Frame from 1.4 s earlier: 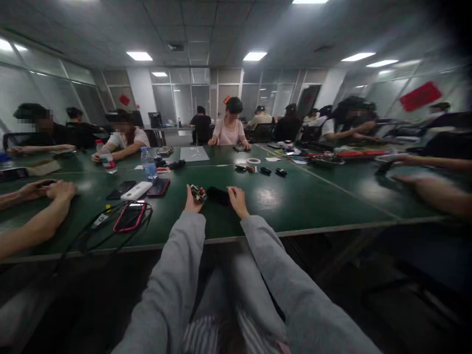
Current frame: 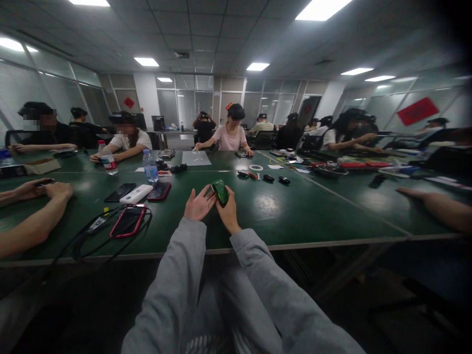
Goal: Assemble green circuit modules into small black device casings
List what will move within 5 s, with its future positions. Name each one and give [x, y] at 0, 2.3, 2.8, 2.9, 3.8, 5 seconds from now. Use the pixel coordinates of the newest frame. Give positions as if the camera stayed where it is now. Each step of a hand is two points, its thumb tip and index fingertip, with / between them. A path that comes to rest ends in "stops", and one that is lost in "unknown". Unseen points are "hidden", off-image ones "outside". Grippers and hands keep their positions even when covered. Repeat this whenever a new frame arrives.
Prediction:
green circuit board module: [220, 192] hidden [212, 196] [213, 194] [214, 201] [209, 203]
small black device casing: [223, 196] hidden [211, 200] [212, 199] [221, 205] [215, 200]
left hand: [194, 188]/[210, 184] [188, 191]/[192, 189] [204, 192]/[204, 187] [207, 194]/[205, 188] [210, 195]/[209, 188] [210, 192]/[218, 194]

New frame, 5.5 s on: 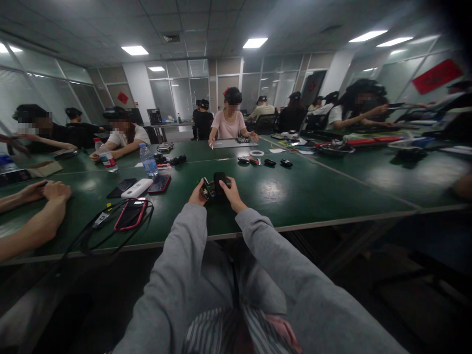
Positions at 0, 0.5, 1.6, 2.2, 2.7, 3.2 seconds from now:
green circuit board module: [209, 189] [203, 188] [202, 188] [199, 183] [205, 178] [222, 175]
small black device casing: [221, 184] [229, 184] [219, 190] [214, 192] [221, 197] [221, 197]
left hand: [204, 179]/[210, 181] [198, 179]/[205, 179] [196, 178]/[207, 176] [190, 177]/[199, 177] [185, 176]/[201, 173] [191, 176]/[203, 173]
right hand: [221, 182]/[225, 178] [231, 179]/[232, 179] [225, 190]/[220, 185] [215, 192]/[210, 183] [210, 189]/[209, 174] [222, 179]/[225, 174]

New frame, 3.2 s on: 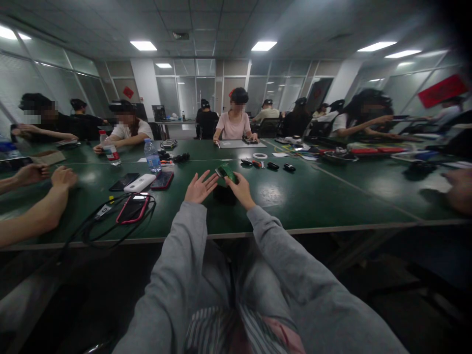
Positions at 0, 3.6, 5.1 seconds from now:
green circuit board module: [227, 174] hidden [227, 187]
left hand: [197, 174]/[208, 171] [198, 178]/[203, 177] [212, 179]/[217, 177]

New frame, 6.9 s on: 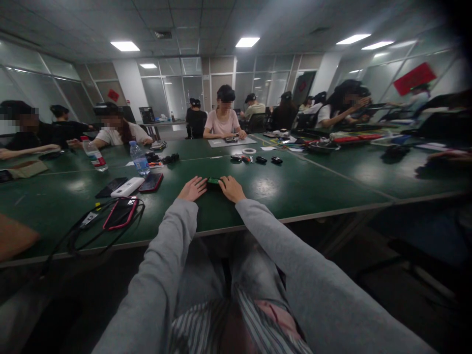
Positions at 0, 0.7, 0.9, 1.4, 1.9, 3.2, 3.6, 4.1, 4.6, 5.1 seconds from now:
green circuit board module: [213, 181] [214, 183] [213, 183] [210, 182] [213, 181] [209, 187] [208, 185] [208, 185] [205, 187] [204, 188]
left hand: [197, 178]/[201, 178] [199, 180]/[201, 179] [201, 181]/[201, 178] [200, 178]/[199, 176] [208, 178]/[204, 175] [206, 176]/[203, 172] [203, 175]/[200, 170] [206, 176]/[211, 178] [201, 175]/[209, 178] [202, 175]/[209, 178]
right hand: [219, 182]/[221, 179] [215, 188]/[221, 179] [215, 188]/[220, 180] [214, 188]/[216, 178] [213, 186]/[216, 176] [210, 181]/[209, 185] [211, 180]/[208, 185] [212, 179]/[213, 178] [209, 183]/[211, 178] [209, 184]/[210, 180]

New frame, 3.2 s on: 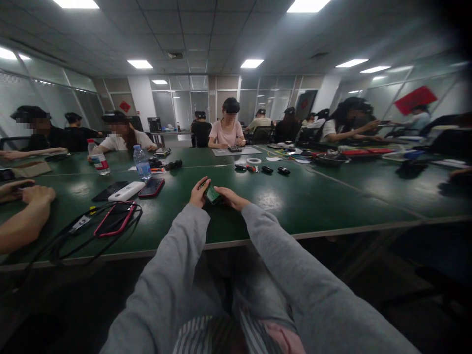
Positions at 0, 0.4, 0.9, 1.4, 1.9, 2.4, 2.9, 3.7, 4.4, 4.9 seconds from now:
small black device casing: [218, 199] [217, 198] [215, 188] [212, 189] [212, 191] stops
left hand: [210, 182]/[207, 177] [207, 181]/[204, 176] [210, 182]/[215, 185] [205, 181]/[213, 184] stops
right hand: [214, 188]/[213, 192] [215, 186]/[211, 192] [216, 186]/[217, 184] [212, 190]/[214, 185] [212, 191]/[214, 186] [215, 190]/[215, 186] [212, 191]/[216, 186] stops

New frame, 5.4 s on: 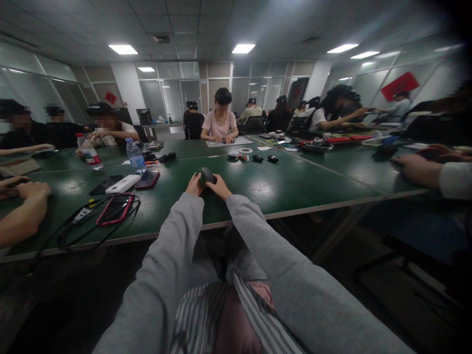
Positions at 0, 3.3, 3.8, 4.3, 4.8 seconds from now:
green circuit board module: [202, 178] [207, 164] [206, 174] [205, 168] [203, 166]
small black device casing: [208, 177] [207, 168] [205, 178] [207, 172] [200, 164]
right hand: [206, 184]/[211, 175] [254, 198]/[245, 198] [205, 180]/[206, 171] [204, 170]/[206, 162] [206, 165]/[206, 167]

